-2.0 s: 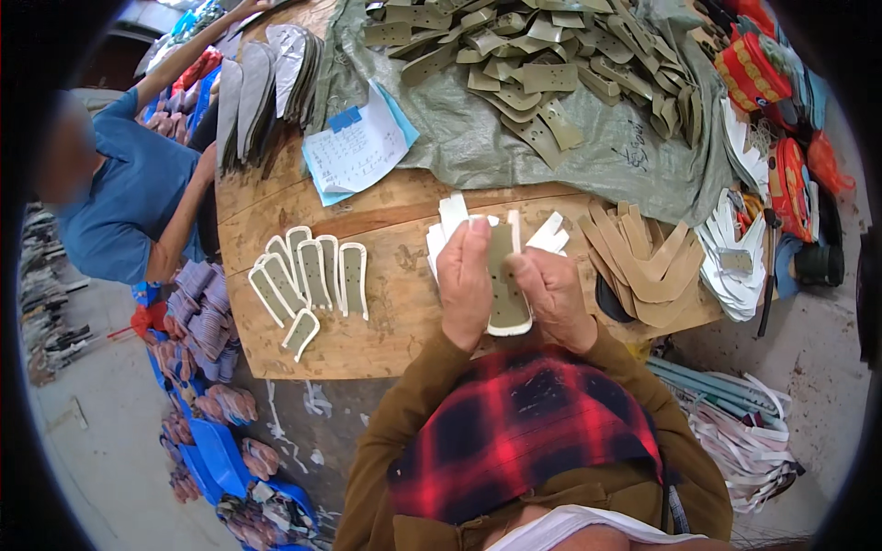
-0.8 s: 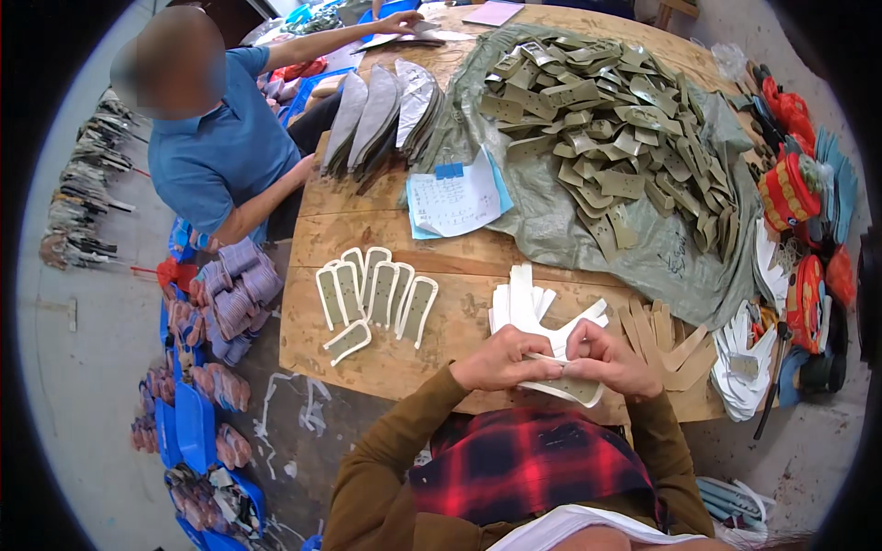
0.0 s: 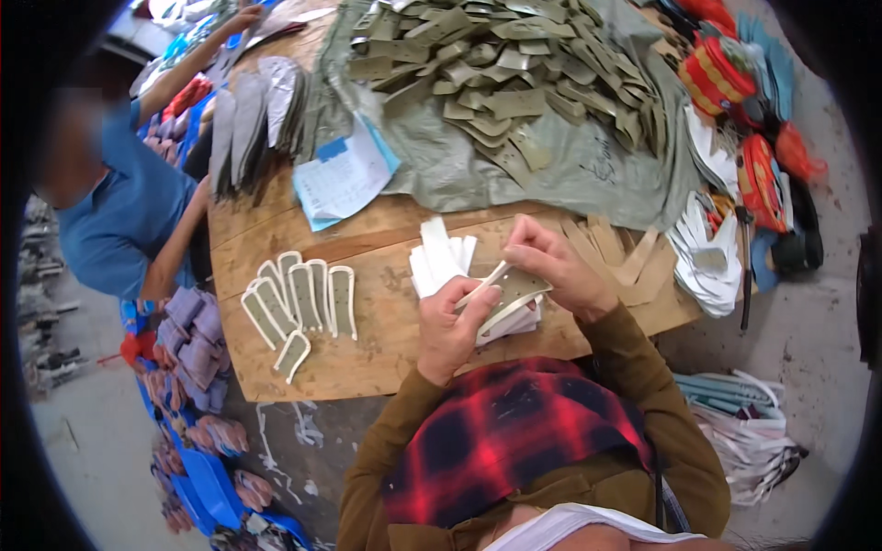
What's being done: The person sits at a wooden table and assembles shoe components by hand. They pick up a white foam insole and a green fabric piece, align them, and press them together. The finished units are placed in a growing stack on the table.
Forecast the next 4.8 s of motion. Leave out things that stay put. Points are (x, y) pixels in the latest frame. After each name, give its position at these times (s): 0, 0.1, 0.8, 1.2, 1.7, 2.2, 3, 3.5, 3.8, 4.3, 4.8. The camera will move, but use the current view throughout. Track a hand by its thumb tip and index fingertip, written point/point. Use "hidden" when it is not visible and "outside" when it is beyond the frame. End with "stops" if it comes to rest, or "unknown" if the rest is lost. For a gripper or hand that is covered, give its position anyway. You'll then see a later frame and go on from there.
olive fabric piece with white foam border: (506, 296) (505, 283) (496, 267) (496, 282) (454, 297) (278, 325) stops
white U-shaped foam strip: hidden hidden hidden hidden (446, 259) (463, 302) (476, 283) stops
olive perforated fabric piece: hidden hidden hidden hidden hidden hidden hidden (559, 113) (579, 131) (523, 247) (514, 266)
left hand: (489, 290)/(487, 293) (486, 284)/(488, 288) (464, 265)/(499, 282) (497, 298)/(518, 303) (440, 299)/(471, 301) (390, 312)/(374, 297) (475, 273)/(491, 272) (450, 273)/(477, 262) (448, 267)/(477, 249) (459, 267)/(490, 252) (465, 272)/(496, 257)
right hand: (511, 249)/(507, 248) (530, 234)/(516, 245) (527, 234)/(491, 214) (486, 281)/(490, 258) (479, 303)/(465, 268) (483, 294)/(484, 279) (529, 169)/(523, 159) (560, 121)/(563, 108) (580, 131)/(586, 125) (520, 268)/(511, 245) (511, 288)/(494, 258)

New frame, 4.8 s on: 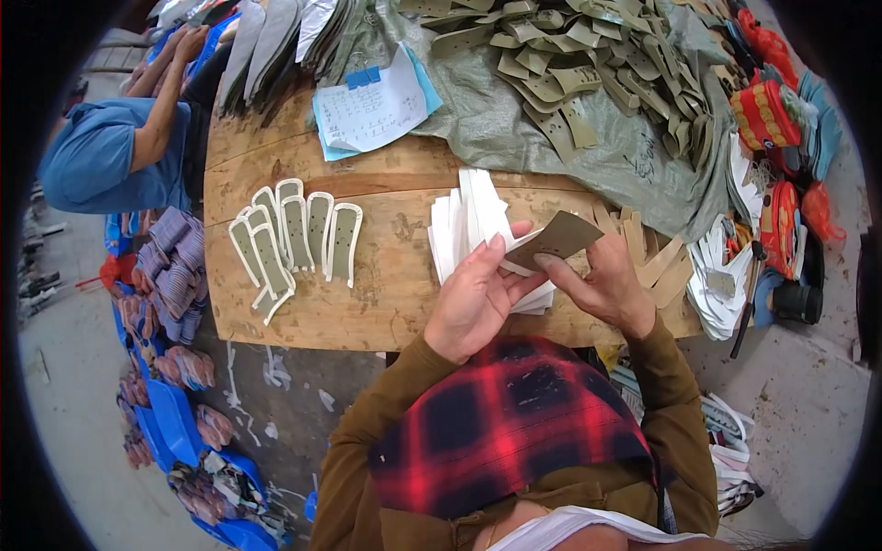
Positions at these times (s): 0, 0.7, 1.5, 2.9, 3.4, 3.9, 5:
white U-shaped foam strip: (502, 248) (528, 241) (523, 247) (517, 264) (527, 249) (534, 252) (528, 240)
olive perforated fabric piece: (554, 241) (538, 279) (522, 270) (535, 271) (546, 259) (535, 257) (534, 242)
left hand: (494, 235)/(529, 226) (494, 237)/(492, 234) (490, 252)/(514, 254) (535, 233)/(534, 242) (527, 258)/(522, 261) (525, 258)/(535, 217) (500, 248)/(507, 237)
right hand: (545, 263)/(535, 227) (548, 297)/(548, 276) (539, 287)/(541, 276) (529, 292)/(523, 265) (545, 280)/(536, 253) (527, 275)/(535, 223) (550, 232)/(531, 225)

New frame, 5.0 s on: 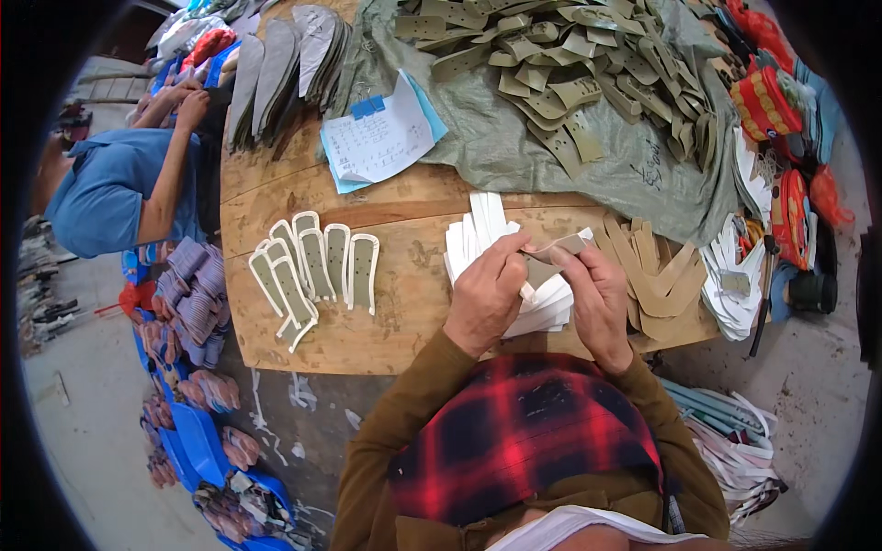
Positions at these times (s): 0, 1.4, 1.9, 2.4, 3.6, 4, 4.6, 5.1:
white U-shaped foam strip: (540, 262) (531, 282) (556, 326) (548, 290) (536, 268) (531, 266) (532, 266) (520, 281)
olive perforated fabric piece: (546, 263) (526, 270) (554, 326) (550, 289) (535, 273) (532, 266) (535, 269) (520, 288)
left hand: (514, 271)/(519, 261) (497, 224)/(508, 240) (531, 298)/(525, 292) (518, 270)/(511, 274) (559, 318)/(551, 272) (545, 307)/(557, 294) (538, 292)/(553, 300) (506, 275)/(542, 298)
right hand: (561, 253)/(542, 248) (533, 269)/(530, 274) (561, 318)/(547, 298) (572, 269)/(573, 265) (568, 248)/(524, 219) (560, 238)/(529, 240) (533, 276)/(526, 240) (537, 274)/(526, 236)

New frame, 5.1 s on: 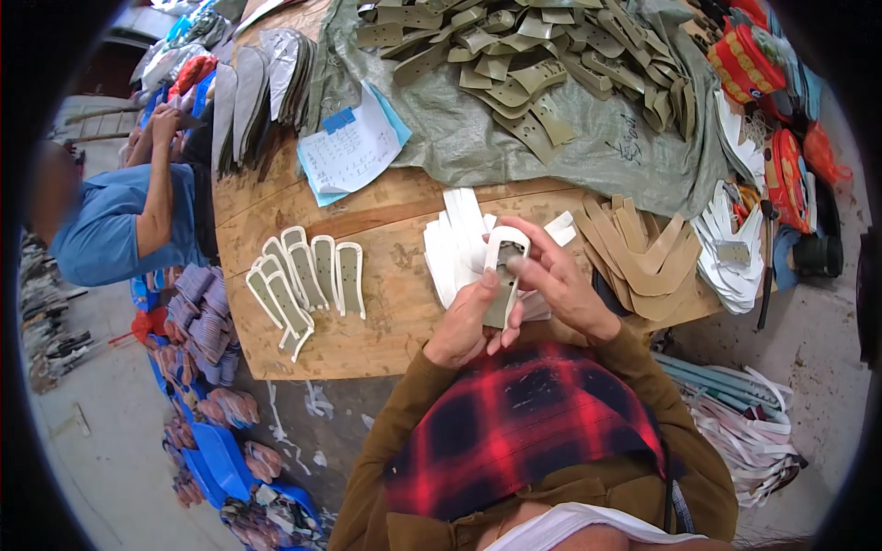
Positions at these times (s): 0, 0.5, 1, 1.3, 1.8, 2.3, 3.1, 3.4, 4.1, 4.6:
white U-shaped foam strip: (503, 273) (322, 271) (315, 272) stops
olive perforated fabric piece: (503, 280) (322, 274) (315, 274) stops
white U-shaped foam strip: (471, 248) (484, 261) (525, 188) (478, 257) (483, 262) (480, 261) (492, 234) (470, 232) (474, 227) (499, 237)
olive perforated fabric piece: hidden hidden hidden hidden (573, 65) (606, 102) (575, 208) (535, 213) (522, 212) (521, 248)
left hand: (483, 268)/(524, 288) (333, 275)/(308, 258) (504, 286)/(486, 253) (469, 243)/(490, 239) (472, 254)/(498, 244) (465, 254)/(493, 242) (463, 221)/(495, 204) (452, 226)/(486, 201) (460, 225)/(497, 198) (455, 226)/(471, 216)
right hand: (513, 264)/(501, 227) (515, 272)/(516, 250) (537, 235)/(540, 219) (539, 176)/(534, 167) (584, 88)/(578, 68) (603, 113)/(609, 89) (562, 234)/(562, 194) (518, 242)/(512, 199) (512, 237)/(501, 198) (526, 263)/(526, 239)

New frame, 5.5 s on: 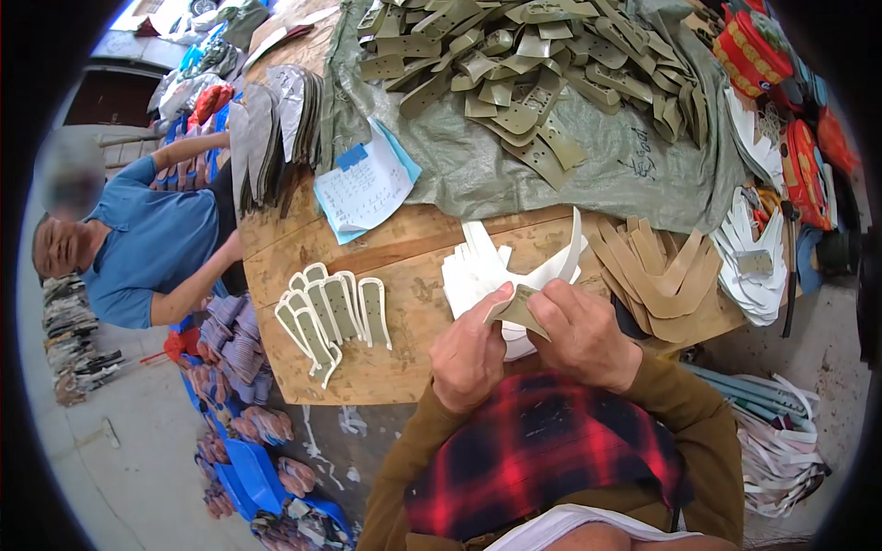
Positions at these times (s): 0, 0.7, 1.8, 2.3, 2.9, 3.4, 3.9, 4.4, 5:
white U-shaped foam strip: (531, 278) (522, 286) (527, 286) (524, 304) (524, 298) (503, 264) (520, 290) (521, 281) (516, 284)
olive perforated fabric piece: (522, 310) (504, 302) (529, 314) (542, 303) (542, 309) (492, 311) (504, 333) (521, 302) (516, 288)
left hand: (492, 318)/(499, 292) (461, 297)/(469, 288) (523, 275)/(526, 288) (510, 305)/(528, 318) (532, 307)/(531, 303) (498, 303)/(488, 270) (502, 331)/(491, 318) (505, 309)/(500, 296) (498, 302)/(496, 291)
right hand: (537, 321)/(537, 302) (528, 312)/(530, 306) (528, 347)/(520, 313) (541, 335)/(529, 294) (542, 338)/(528, 298) (546, 299)/(538, 247) (539, 276)/(523, 272) (531, 281)/(518, 272) (569, 270)/(537, 263)

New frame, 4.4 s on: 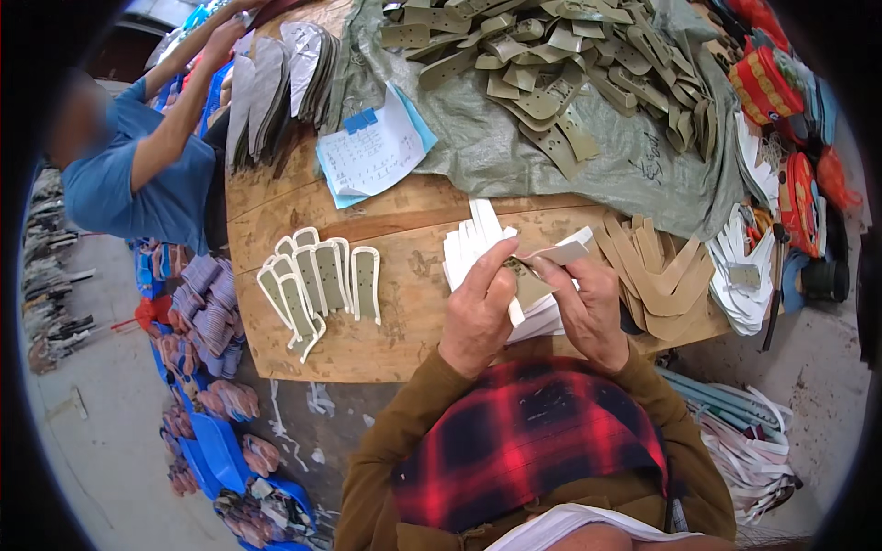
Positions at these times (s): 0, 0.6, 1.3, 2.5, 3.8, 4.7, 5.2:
white U-shaped foam strip: (532, 262) (527, 264) (538, 260) (511, 288) (546, 295) (541, 280) (532, 277)
olive perforated fabric piece: (531, 282) (527, 268) (538, 261) (510, 288) (550, 296) (544, 276) (538, 287)
left hand: (510, 289)/(510, 274) (500, 283)/(502, 270) (515, 283)/(516, 274) (485, 238)/(505, 239) (529, 301)/(528, 302) (539, 283)/(550, 277) (490, 259)/(546, 313)
right hand: (546, 261)/(532, 251) (587, 253)/(555, 244) (570, 257)/(547, 256) (511, 283)/(524, 288) (563, 264)/(565, 264) (573, 225)/(543, 222) (570, 232)/(549, 242)

